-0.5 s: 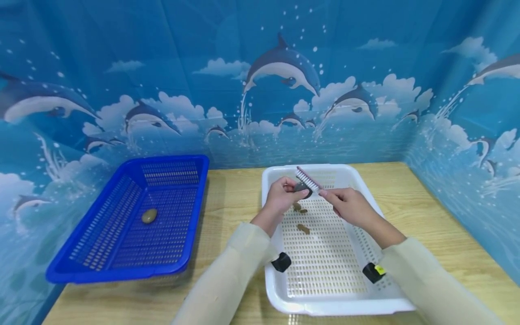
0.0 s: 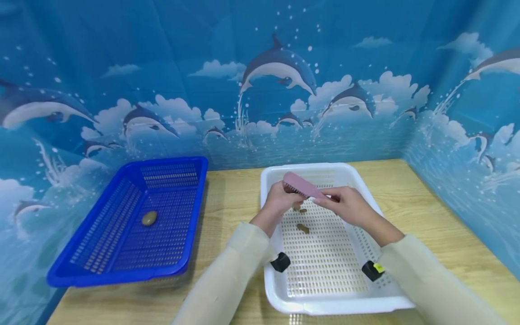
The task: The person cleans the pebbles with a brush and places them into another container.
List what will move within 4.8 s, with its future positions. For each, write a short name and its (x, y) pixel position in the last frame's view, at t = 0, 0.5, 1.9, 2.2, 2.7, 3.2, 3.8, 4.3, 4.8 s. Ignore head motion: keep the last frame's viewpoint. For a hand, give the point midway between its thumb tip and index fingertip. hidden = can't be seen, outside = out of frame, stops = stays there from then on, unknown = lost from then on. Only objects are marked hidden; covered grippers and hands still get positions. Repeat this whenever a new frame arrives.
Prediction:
dark gray pebble: (302, 188) (302, 187) (307, 190) (293, 186) (224, 178) (187, 176) (176, 192) (171, 210) (174, 215)
pink scrub brush: (308, 189) (315, 183) (329, 203) (325, 198) (322, 202) (322, 201) (325, 208) (323, 213) (327, 221)
left hand: (305, 191) (301, 189) (307, 185) (291, 182) (222, 173) (185, 171) (177, 191) (168, 210) (173, 216)
right hand: (313, 197) (319, 194) (321, 198) (319, 198) (318, 203) (318, 204) (324, 210) (322, 216) (327, 224)

